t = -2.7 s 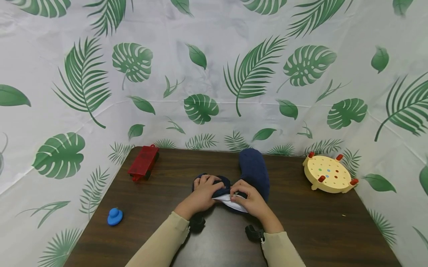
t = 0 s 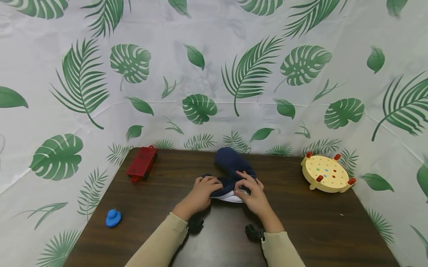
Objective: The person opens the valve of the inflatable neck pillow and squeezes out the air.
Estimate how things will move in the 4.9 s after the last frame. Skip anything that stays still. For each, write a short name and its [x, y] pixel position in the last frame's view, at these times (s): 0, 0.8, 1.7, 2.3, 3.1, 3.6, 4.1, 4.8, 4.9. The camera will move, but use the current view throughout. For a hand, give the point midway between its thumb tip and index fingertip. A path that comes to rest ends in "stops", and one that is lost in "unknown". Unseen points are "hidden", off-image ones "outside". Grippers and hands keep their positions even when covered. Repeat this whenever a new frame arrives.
navy blue inflatable neck pillow: [230, 180] [224, 184] stops
left hand: [218, 190] [219, 183] [214, 183] [214, 183] [220, 182] stops

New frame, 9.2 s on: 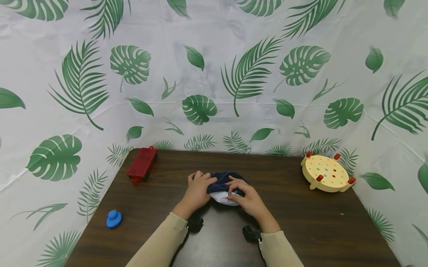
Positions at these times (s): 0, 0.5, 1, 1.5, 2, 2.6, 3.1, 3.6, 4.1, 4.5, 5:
left hand: [215, 186] [215, 186] [215, 186] [215, 186] [215, 187] [223, 191] [223, 190] [223, 190] [224, 186] stops

